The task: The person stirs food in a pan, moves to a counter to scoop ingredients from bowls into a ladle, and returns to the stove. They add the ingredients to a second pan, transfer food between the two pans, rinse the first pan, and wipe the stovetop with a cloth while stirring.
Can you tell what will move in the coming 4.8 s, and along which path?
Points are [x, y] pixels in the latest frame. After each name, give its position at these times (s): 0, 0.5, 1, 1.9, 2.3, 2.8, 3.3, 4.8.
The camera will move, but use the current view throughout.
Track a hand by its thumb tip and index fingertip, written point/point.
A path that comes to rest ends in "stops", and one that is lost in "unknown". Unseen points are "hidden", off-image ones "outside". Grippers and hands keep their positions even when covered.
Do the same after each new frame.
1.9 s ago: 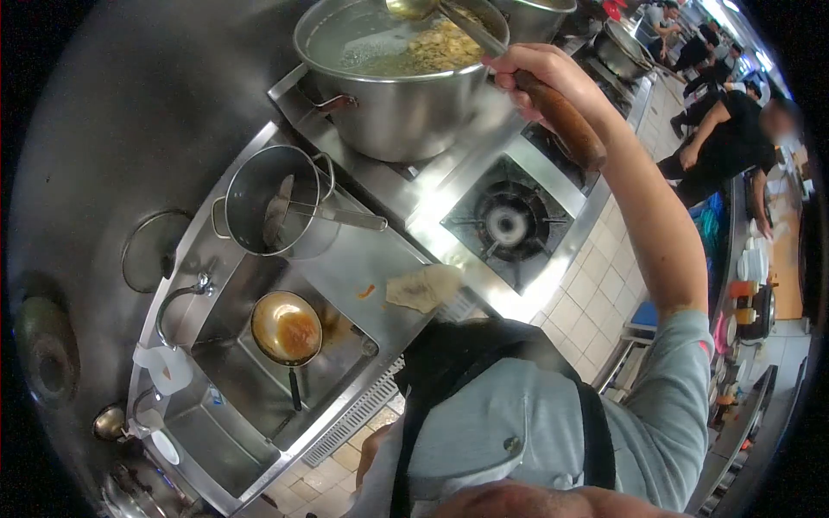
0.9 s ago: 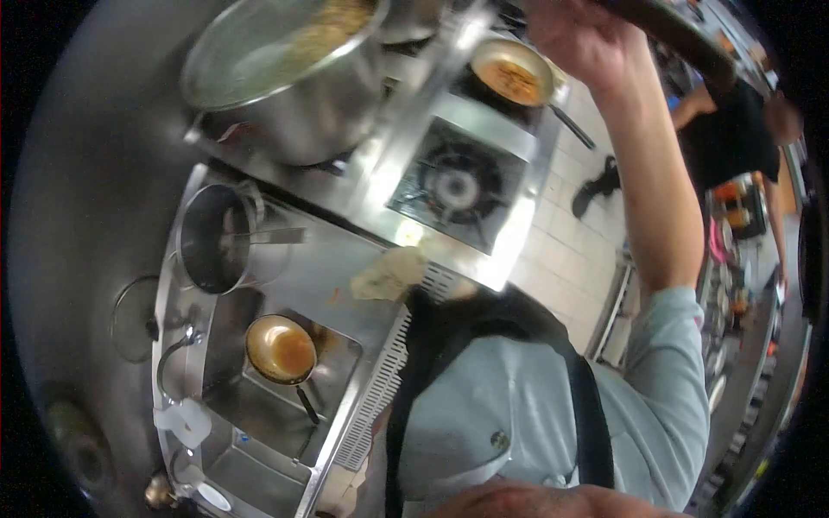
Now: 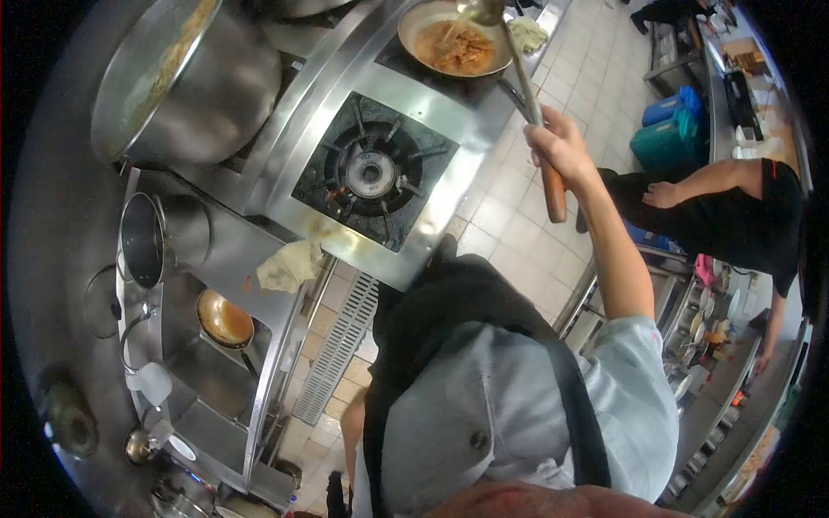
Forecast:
long steel ladle with wooden grip: [521, 80] [533, 82] [583, 85] [583, 71] [573, 52] [554, 48] [540, 34] [541, 53]
pale yellow cloth: [290, 265] [289, 261] [299, 246] [404, 98] [474, 135] [466, 116] stops
left hand: [382, 378]/[384, 371] [306, 246]/[274, 245] [299, 238]/[287, 235] [418, 106]/[408, 90] [474, 138]/[469, 128] [522, 105]/[494, 101] [503, 115]/[480, 109] [478, 133]/[459, 115]
right hand: [526, 128]/[521, 119] [545, 139]/[540, 120] [608, 140]/[594, 118] [619, 104]/[608, 85] [641, 82]/[624, 62] [607, 70]/[590, 51] [581, 65]/[568, 50] [588, 83]/[576, 66]

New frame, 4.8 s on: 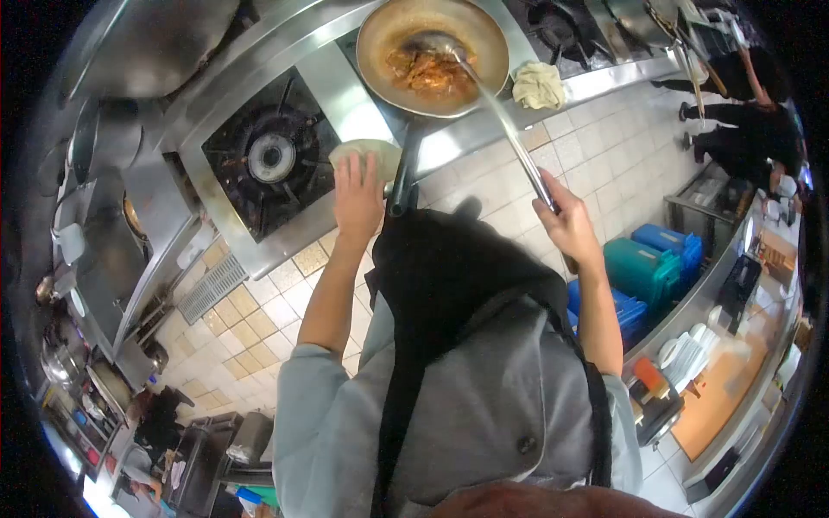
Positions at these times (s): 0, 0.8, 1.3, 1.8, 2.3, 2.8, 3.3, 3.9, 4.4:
long steel ladle with wooden grip: [508, 129] [633, 224] [678, 362] [665, 308] [587, 400] [538, 446] [531, 444] [528, 450] [528, 454]
small metal sauce spoon: hidden hidden hidden hidden [497, 486] [480, 476] stops
left hand: [382, 177]/[370, 149] [467, 267]/[491, 243] [592, 391]/[614, 372] [613, 318]/[610, 309] [587, 387]/[593, 379] [555, 448]/[560, 446] [549, 446]/[554, 444] [548, 451]/[552, 450] [548, 455]/[552, 453]
right hand: [539, 200]/[544, 170] [604, 290]/[612, 257] [632, 389]/[652, 371] [551, 419]/[553, 412] [481, 485]/[476, 480] [473, 481]/[466, 479] [480, 481]/[478, 477] [476, 481]/[476, 478] [471, 476]/[474, 473]

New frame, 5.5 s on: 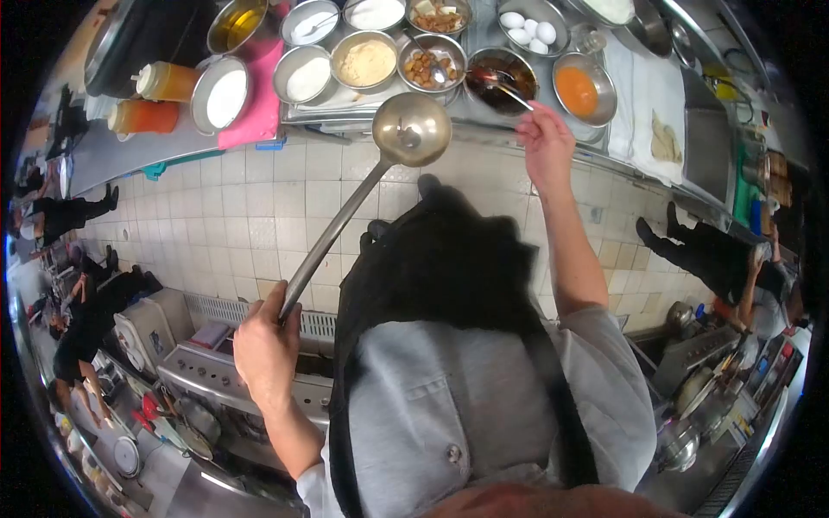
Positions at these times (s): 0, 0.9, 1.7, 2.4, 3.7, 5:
long steel ladle with wooden grip: [346, 214] [234, 234] [202, 185] [219, 138] [219, 118] [280, 327]
small metal seasoning spoon: [317, 25] [316, 18] [284, 11] [371, 1] outside hidden
left hand: [294, 307]/[280, 282] [232, 346]/[215, 330] [177, 287]/[166, 269] [177, 234]/[167, 211] [173, 207]/[164, 184] [349, 384]/[325, 376]
right hand: [536, 111]/[529, 101] [371, 7]/outside [313, 6]/[315, 2] outside outside [252, 85]/[243, 91]

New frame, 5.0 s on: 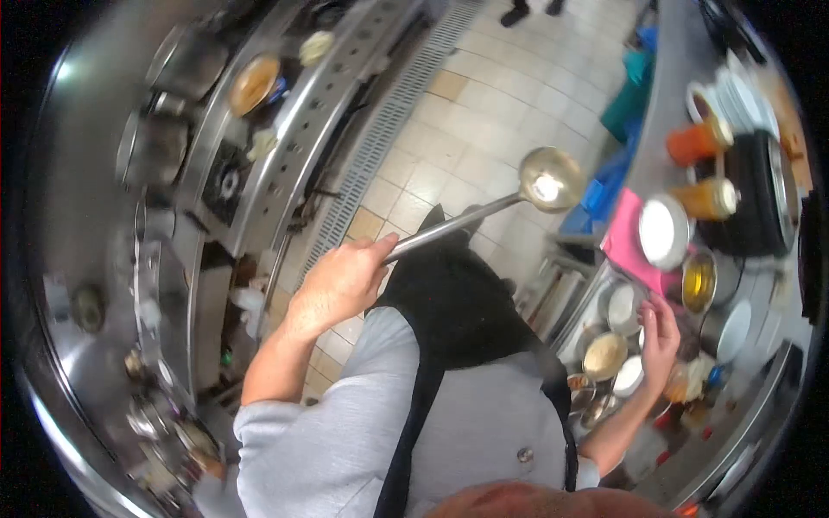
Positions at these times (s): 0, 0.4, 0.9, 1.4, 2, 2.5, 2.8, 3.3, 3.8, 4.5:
long steel ladle with wooden grip: [466, 220] [253, 179] [210, 127] [237, 94] [265, 67] [247, 89] [236, 95] [237, 91] [237, 82] [241, 79]
pale yellow cloth: [263, 144] [263, 144] [263, 144] [263, 144] [259, 143] [195, 207] [201, 179] [228, 137] stops
left hand: [378, 265]/[392, 235] [245, 252]/[241, 226] [215, 154]/[216, 142] [242, 106]/[248, 102] [248, 142]/[243, 136] [186, 203]/[182, 202] [190, 176]/[189, 178] [221, 138]/[221, 132] [225, 182]/[224, 181] [234, 178]/[234, 179]
right hand: [648, 311]/[651, 294] [413, 206]/[416, 198] [241, 150]/[251, 146] [251, 95]/[252, 108] [271, 77]/[275, 68] [249, 98]/[259, 94] [233, 103]/[244, 101] [234, 90]/[243, 95] [239, 77]/[241, 85] [240, 77]/[245, 81]

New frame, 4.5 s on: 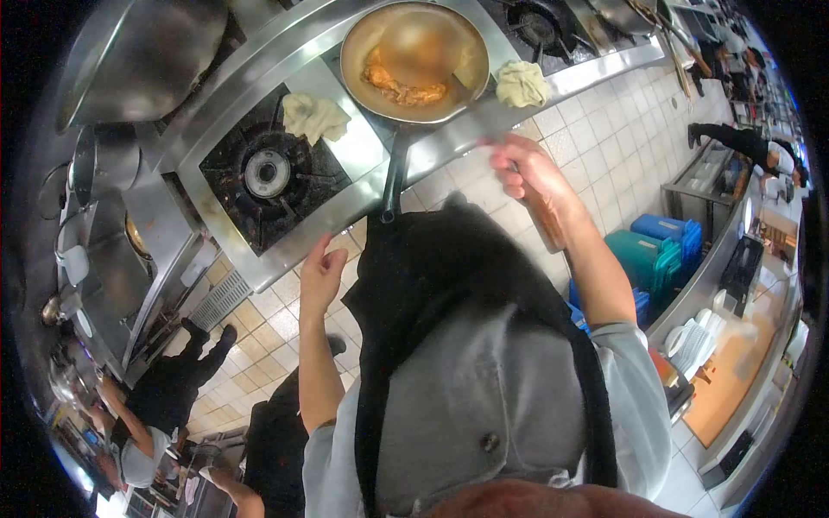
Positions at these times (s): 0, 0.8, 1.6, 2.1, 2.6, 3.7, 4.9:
long steel ladle with wooden grip: [490, 136] [484, 107] [512, 143] [513, 115] [483, 116] [485, 154] [570, 130]
left hand: [341, 249]/[326, 231] [368, 207]/[365, 196] [382, 187]/[382, 180] unknown
right hand: [501, 146]/[487, 141] [502, 150]/[502, 121] [572, 220]/[563, 178] [533, 182]/[537, 150] [508, 173]/[511, 142] [525, 228]/[522, 193] [569, 210]/[569, 182]

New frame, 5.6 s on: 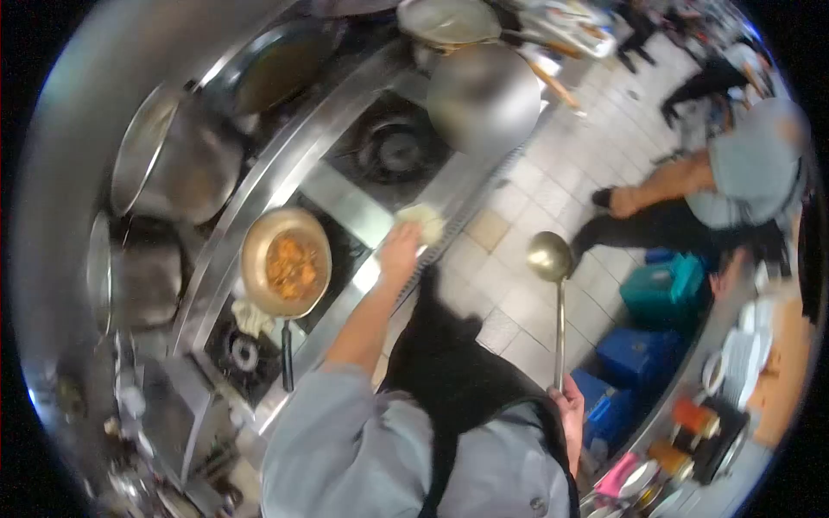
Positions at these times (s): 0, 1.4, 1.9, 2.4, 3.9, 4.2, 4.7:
long steel ladle with wooden grip: [560, 324] [575, 213] [580, 204] [583, 226] [584, 244] [571, 228] [531, 230]
pale yellow cloth: [418, 225] [454, 115] [466, 182] [361, 231] [463, 104] [465, 111] [465, 111]
left hand: [412, 238]/[416, 222] [467, 117]/[463, 105] [468, 187]/[471, 174] [365, 235]/[353, 220] [472, 112]/[465, 91] [457, 232]/[450, 217] [406, 406]/[394, 400]
right hand: [552, 389]/[556, 367] [572, 265]/[574, 256] [597, 254]/[592, 241] [600, 272]/[593, 261] [590, 297]/[590, 281] [592, 288]/[587, 275] [584, 294]/[564, 271]

